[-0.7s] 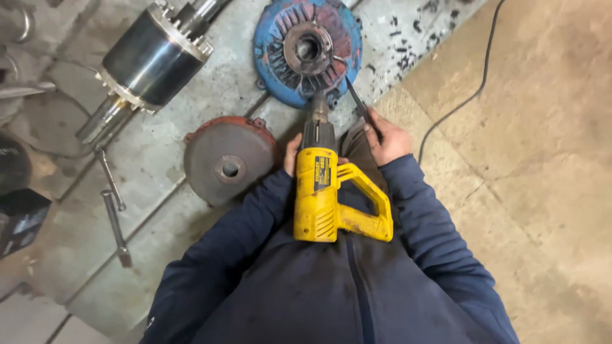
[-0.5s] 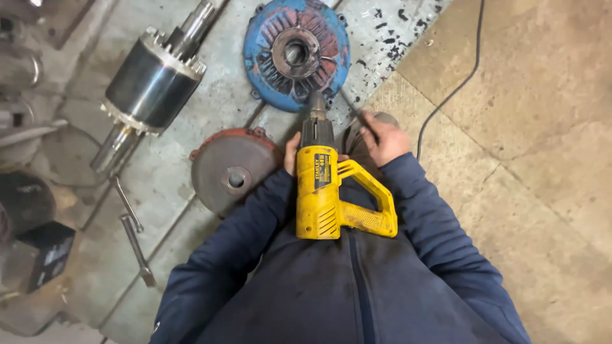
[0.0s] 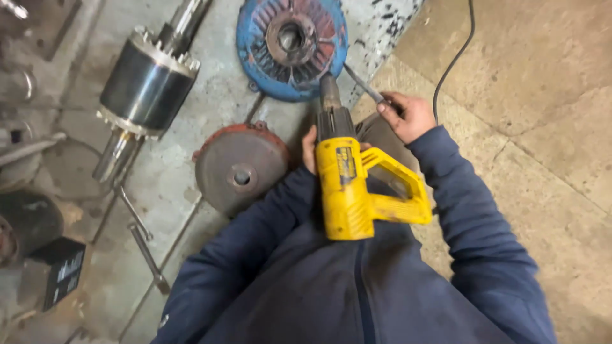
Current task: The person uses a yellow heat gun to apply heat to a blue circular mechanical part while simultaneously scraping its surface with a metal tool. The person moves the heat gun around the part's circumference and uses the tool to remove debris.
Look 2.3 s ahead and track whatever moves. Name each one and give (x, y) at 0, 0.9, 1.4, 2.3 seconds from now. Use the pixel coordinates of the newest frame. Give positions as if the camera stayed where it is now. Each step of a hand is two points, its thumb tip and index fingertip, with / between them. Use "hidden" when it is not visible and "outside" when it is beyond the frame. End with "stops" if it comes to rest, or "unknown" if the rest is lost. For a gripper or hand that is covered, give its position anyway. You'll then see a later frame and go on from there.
yellow heat gun: (342, 172) (389, 156) (388, 158) (386, 161)
metal scraping tool: (369, 91) (368, 97) (366, 97) (362, 106)
left hand: (309, 125)/(360, 137) (351, 130)/(374, 127) stops
right hand: (380, 111)/(383, 99) (380, 119)/(379, 114) (380, 116)/(380, 110) (377, 118)/(375, 107)

